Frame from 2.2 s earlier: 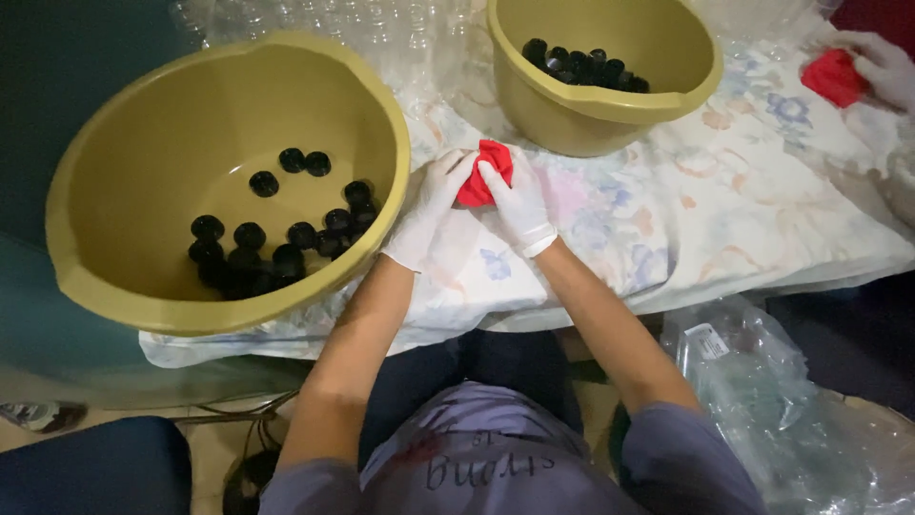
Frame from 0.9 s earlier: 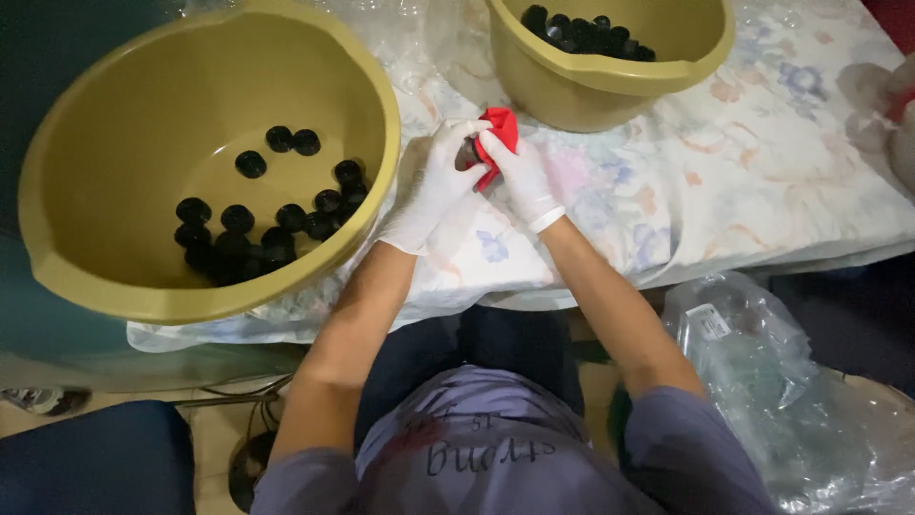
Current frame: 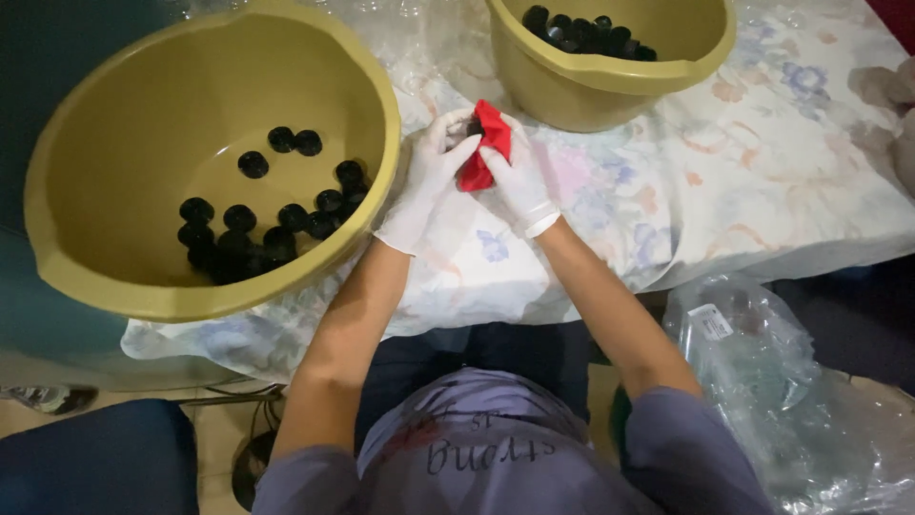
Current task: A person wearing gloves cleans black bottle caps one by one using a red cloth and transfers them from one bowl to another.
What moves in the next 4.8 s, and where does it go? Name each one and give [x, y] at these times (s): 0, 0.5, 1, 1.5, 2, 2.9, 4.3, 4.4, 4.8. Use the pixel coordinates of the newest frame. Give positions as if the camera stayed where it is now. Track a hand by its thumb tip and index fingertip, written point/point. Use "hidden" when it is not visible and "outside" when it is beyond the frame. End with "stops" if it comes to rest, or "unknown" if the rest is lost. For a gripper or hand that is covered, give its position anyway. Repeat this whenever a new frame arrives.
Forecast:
black bottle cap: [475, 127] [479, 135] [467, 147] [475, 150] [482, 154] hidden [481, 147] hidden hidden
left hand: [482, 135]/[472, 110] [484, 143]/[477, 119] [463, 116]/[466, 114] [478, 137]/[472, 135] [494, 145]/[473, 128] [491, 147]/[479, 116] [499, 159]/[481, 115] [485, 140]/[481, 120] [487, 151]/[473, 105]
right hand: [476, 149]/[484, 119] [486, 149]/[477, 134] [462, 147]/[465, 106] [477, 159]/[480, 155] [494, 153]/[492, 142] [492, 152]/[492, 143] [490, 142]/[494, 128] stops

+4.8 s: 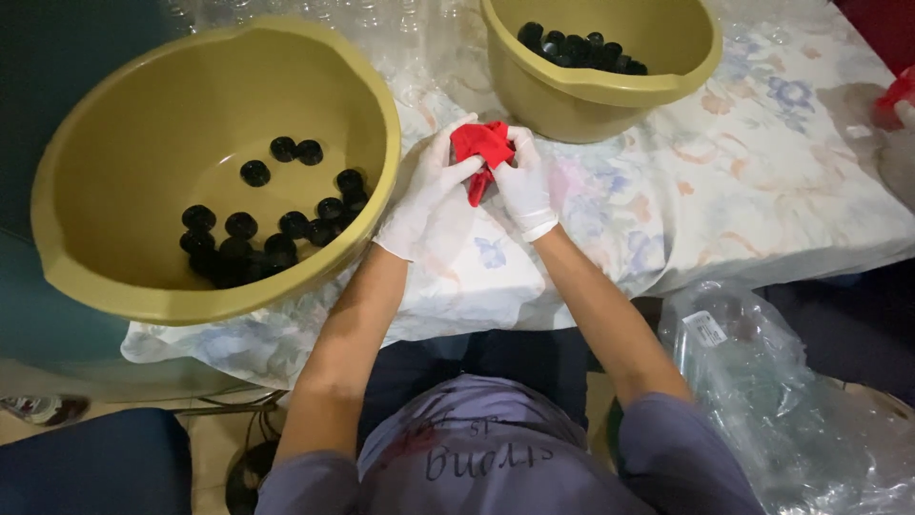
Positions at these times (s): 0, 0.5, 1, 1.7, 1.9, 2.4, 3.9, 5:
left hand: [485, 159]/[471, 116] [483, 152]/[481, 140] [491, 151]/[487, 140] [481, 164]/[473, 114] [483, 155]/[477, 122] [478, 158]/[473, 114] [482, 155]/[476, 118] [489, 158]/[486, 132]

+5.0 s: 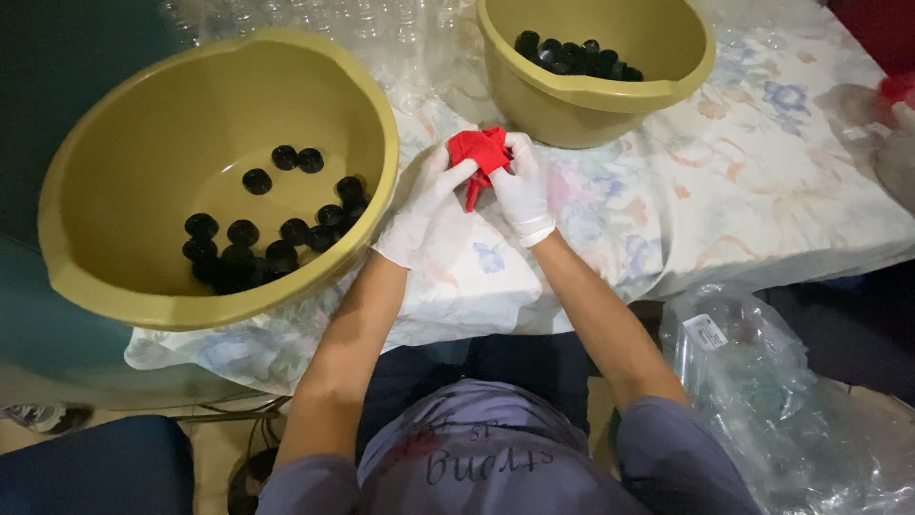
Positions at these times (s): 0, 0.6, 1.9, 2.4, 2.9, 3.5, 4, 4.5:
red cloth: [479, 153] [477, 154] [478, 148] [462, 156] [476, 152] [475, 163] [467, 182] [474, 184]
black bottle cap: hidden hidden [461, 152] hidden hidden [433, 129] [452, 140] [466, 150]
left hand: [485, 162]/[483, 137] [491, 164]/[489, 139] [462, 139]/[459, 110] [448, 146]/[455, 147] [439, 141]/[442, 123] [416, 116]/[436, 128] [442, 119]/[452, 135] [469, 137]/[469, 137]
right hand: [476, 150]/[488, 148] [477, 149]/[487, 148] [485, 152]/[492, 142] [460, 176]/[469, 164] [481, 166]/[482, 153] [476, 159]/[476, 147] [459, 187]/[465, 168] [485, 158]/[492, 124]

